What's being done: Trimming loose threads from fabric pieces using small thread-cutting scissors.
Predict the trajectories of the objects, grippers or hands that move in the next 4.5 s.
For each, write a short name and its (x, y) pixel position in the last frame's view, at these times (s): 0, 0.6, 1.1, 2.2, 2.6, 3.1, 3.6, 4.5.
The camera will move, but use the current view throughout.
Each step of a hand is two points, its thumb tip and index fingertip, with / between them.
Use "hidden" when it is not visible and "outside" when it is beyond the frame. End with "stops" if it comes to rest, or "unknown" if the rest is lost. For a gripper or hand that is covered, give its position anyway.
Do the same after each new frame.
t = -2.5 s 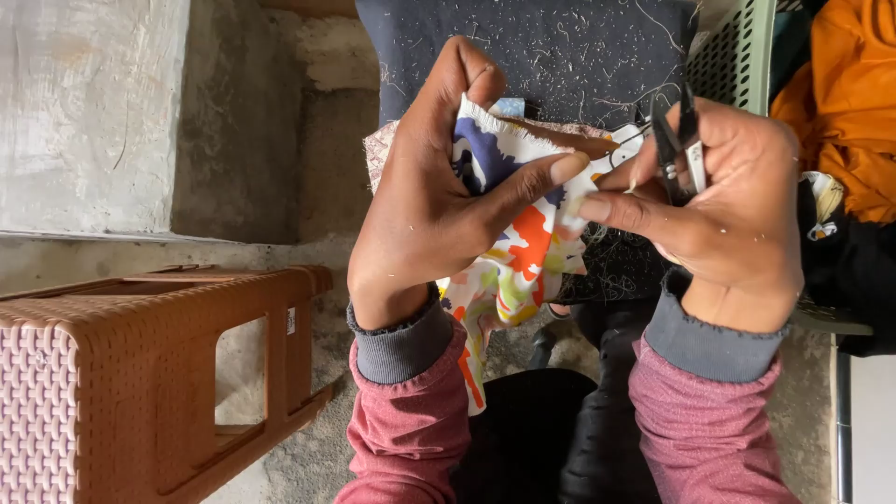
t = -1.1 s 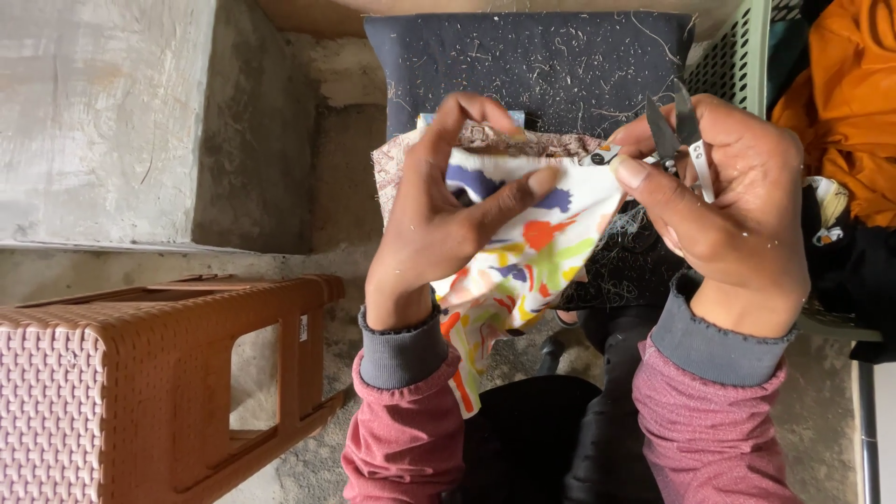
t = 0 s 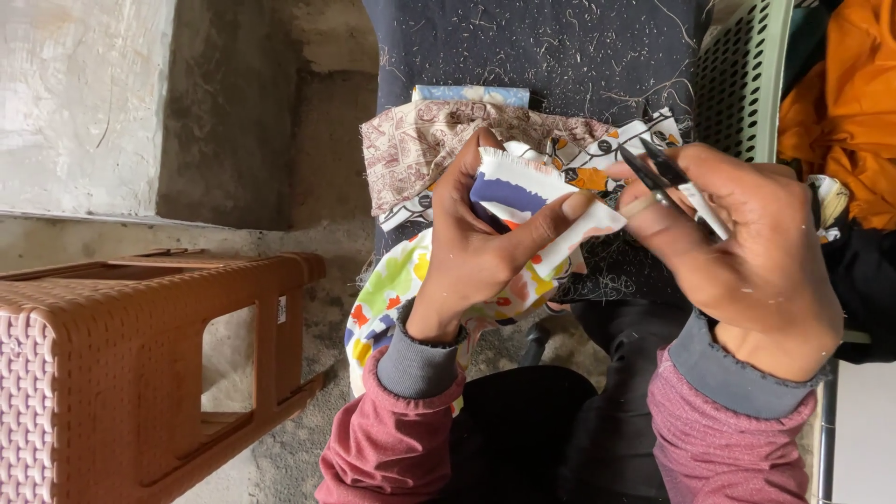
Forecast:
white fabric with colorful abstract print: (511, 273) (500, 272) (494, 278) (486, 279) (485, 279) (486, 279) (487, 279) (490, 266)
small thread-cutting scissors: (675, 186) (570, 179) (565, 188) (561, 185) (559, 186) (559, 186) (560, 186) (627, 197)
left hand: (580, 199)/(519, 200) (570, 199)/(534, 190) (568, 213)/(535, 184) (567, 215)/(526, 188) (567, 215)/(524, 187) (569, 218)/(524, 188) (570, 218)/(522, 188) (534, 199)/(522, 197)
right hand: (627, 198)/(621, 174) (585, 185)/(585, 243) (580, 195)/(568, 234) (578, 194)/(560, 221) (578, 195)/(564, 225) (580, 197)/(560, 215) (579, 193)/(558, 213) (587, 216)/(599, 197)

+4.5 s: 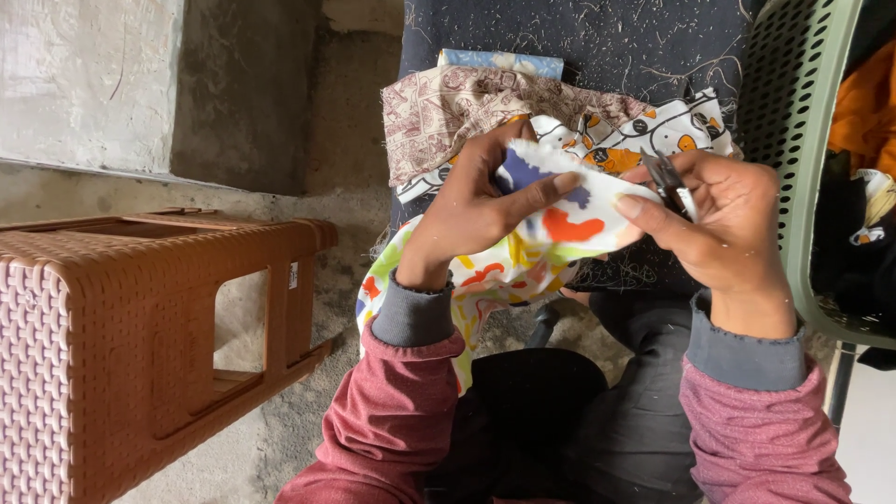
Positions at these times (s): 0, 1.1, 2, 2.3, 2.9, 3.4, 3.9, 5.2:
white fabric with colorful abstract print: (515, 252) (521, 266) stops
small thread-cutting scissors: (669, 186) (639, 194) (609, 186) stops
left hand: (572, 184)/(558, 180) (602, 207)/(539, 185) (613, 217)/(559, 196) (613, 218)/(559, 196) (615, 219)/(564, 197) (617, 219)/(563, 194) (614, 220)/(567, 190) (613, 222)/(554, 191)
right hand: (623, 205)/(638, 184) (657, 191)/(668, 233) (622, 188)/(676, 253) (622, 189)/(669, 255) (619, 191)/(673, 251) (620, 192)/(672, 249) (619, 191)/(673, 248) (615, 191)/(660, 252)

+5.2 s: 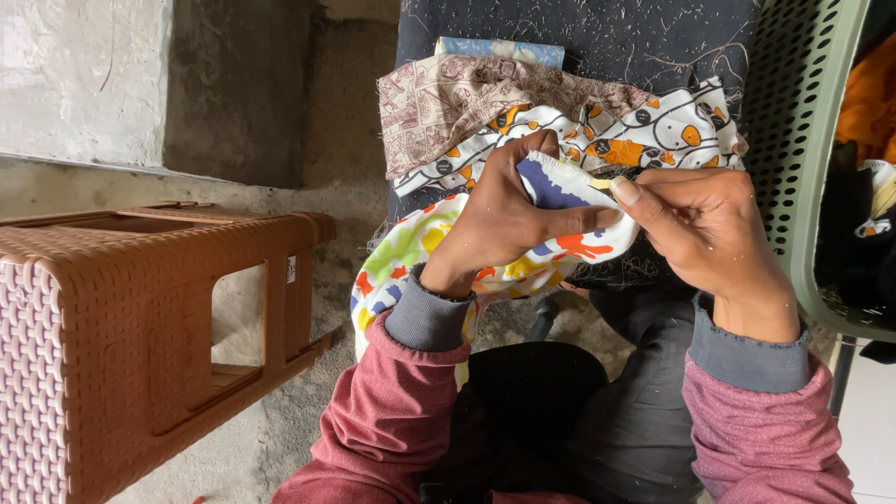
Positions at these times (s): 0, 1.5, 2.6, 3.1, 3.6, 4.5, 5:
white fabric with colorful abstract print: (524, 266) (522, 263) (531, 273) (529, 273) (536, 278) stops
small thread-cutting scissors: (606, 178) (614, 179) (632, 199) (636, 207) (621, 205) (601, 207) (598, 206)
left hand: (616, 217)/(555, 185) (610, 215)/(556, 179) (588, 209)/(546, 190) (588, 211)/(531, 191) (600, 222)/(558, 194) (604, 231)/(575, 188) (604, 233)/(574, 190)
right hand: (618, 185)/(665, 248) (630, 191)/(618, 208) (603, 204)/(603, 205) (606, 217)/(609, 215) (635, 198)/(647, 246) (612, 200)/(611, 250) (609, 200)/(593, 234)

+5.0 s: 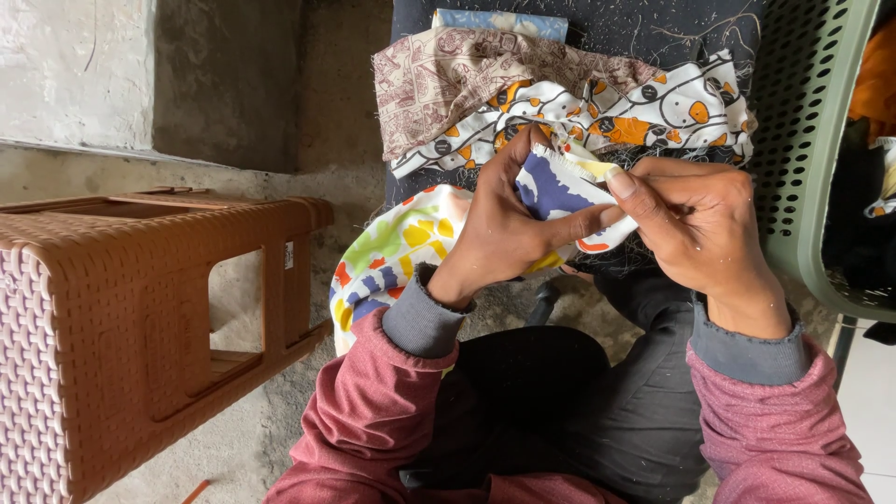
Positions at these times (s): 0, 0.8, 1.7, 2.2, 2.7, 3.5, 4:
white fabric with colorful abstract print: (543, 256) (543, 257) (520, 249) (521, 235) (612, 250) (613, 237) (585, 255)
small thread-cutting scissors: (603, 183) (602, 184) (653, 178) (701, 148) outside outside outside
left hand: (610, 211)/(579, 165) (611, 211)/(576, 171) (583, 177)/(539, 171) (508, 145)/(517, 161) (551, 63)/(429, 157) outside/(580, 70) (665, 109)/(535, 76)
right hand: (616, 177)/(597, 213) (613, 180)/(602, 213) (610, 192)/(622, 183) (667, 163)/(674, 162) outside outside (815, 120)/(839, 130)

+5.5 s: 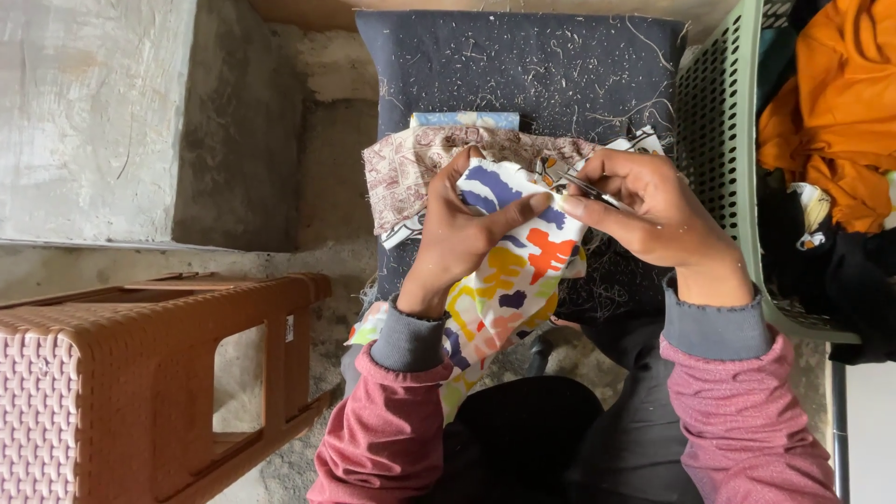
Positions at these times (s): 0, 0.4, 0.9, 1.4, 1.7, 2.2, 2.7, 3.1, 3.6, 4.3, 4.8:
white fabric with colorful abstract print: (504, 280) (494, 288) (487, 299) (484, 302) (483, 302) (481, 301) (481, 301) (480, 300) (496, 293) (498, 277) (484, 281)
small thread-cutting scissors: (598, 193) (572, 220) (569, 229) (566, 228) (564, 228) (563, 228) (561, 227) (560, 227) (588, 236) (605, 220) (561, 220)
left hand: (547, 196)/(503, 194) (559, 236)/(510, 211) (565, 249)/(541, 219) (564, 250)/(542, 218) (565, 250)/(536, 224) (563, 250)/(536, 223) (562, 250)/(539, 218) (562, 249)/(538, 219) (545, 232)/(498, 210) (520, 216)/(481, 207) (535, 228)/(493, 212)
right hand: (566, 207)/(566, 205) (588, 226)/(566, 230) (578, 230)/(609, 279) (574, 229)/(586, 278) (575, 229)/(606, 283) (573, 228)/(594, 282) (572, 227)/(574, 272) (571, 227)/(571, 269) (560, 242)/(568, 235) (573, 228)/(592, 240) (575, 217)/(583, 257)

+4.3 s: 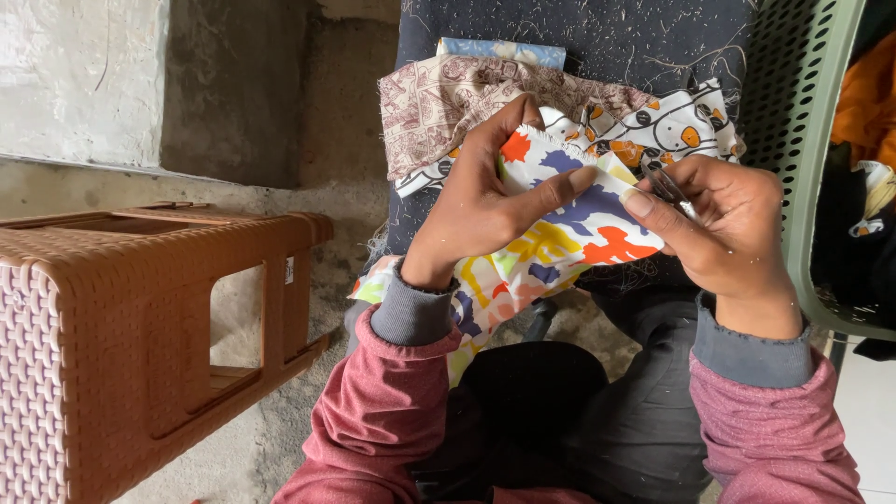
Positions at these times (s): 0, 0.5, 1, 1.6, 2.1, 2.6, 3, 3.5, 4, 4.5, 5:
white fabric with colorful abstract print: (539, 249) (531, 256) (532, 263) (532, 264) (532, 263) (534, 266) (534, 266) (537, 267) (533, 263) stops
small thread-cutting scissors: (672, 190) (620, 186) (629, 177) (610, 195) (610, 196) (613, 193) (654, 183) (674, 167) (750, 116) (617, 182) (610, 192)
left hand: (586, 179)/(539, 164) (604, 197)/(553, 171) (608, 210)/(567, 166) (606, 202)/(573, 165) (604, 203)/(572, 166) (609, 211)/(573, 178) (621, 214)/(580, 172) (618, 218)/(580, 180) (609, 208)/(571, 167) (605, 214)/(549, 169) (598, 206)/(538, 160)
right hand: (631, 197)/(651, 212) (641, 184)/(639, 232) (625, 189)/(621, 188) (619, 200)/(610, 170) (620, 191)/(602, 193) (617, 189)/(602, 202) (660, 151)/(638, 170) (635, 173)/(634, 189) (696, 100)/(696, 113) (638, 186)/(665, 245) (621, 192)/(652, 255)

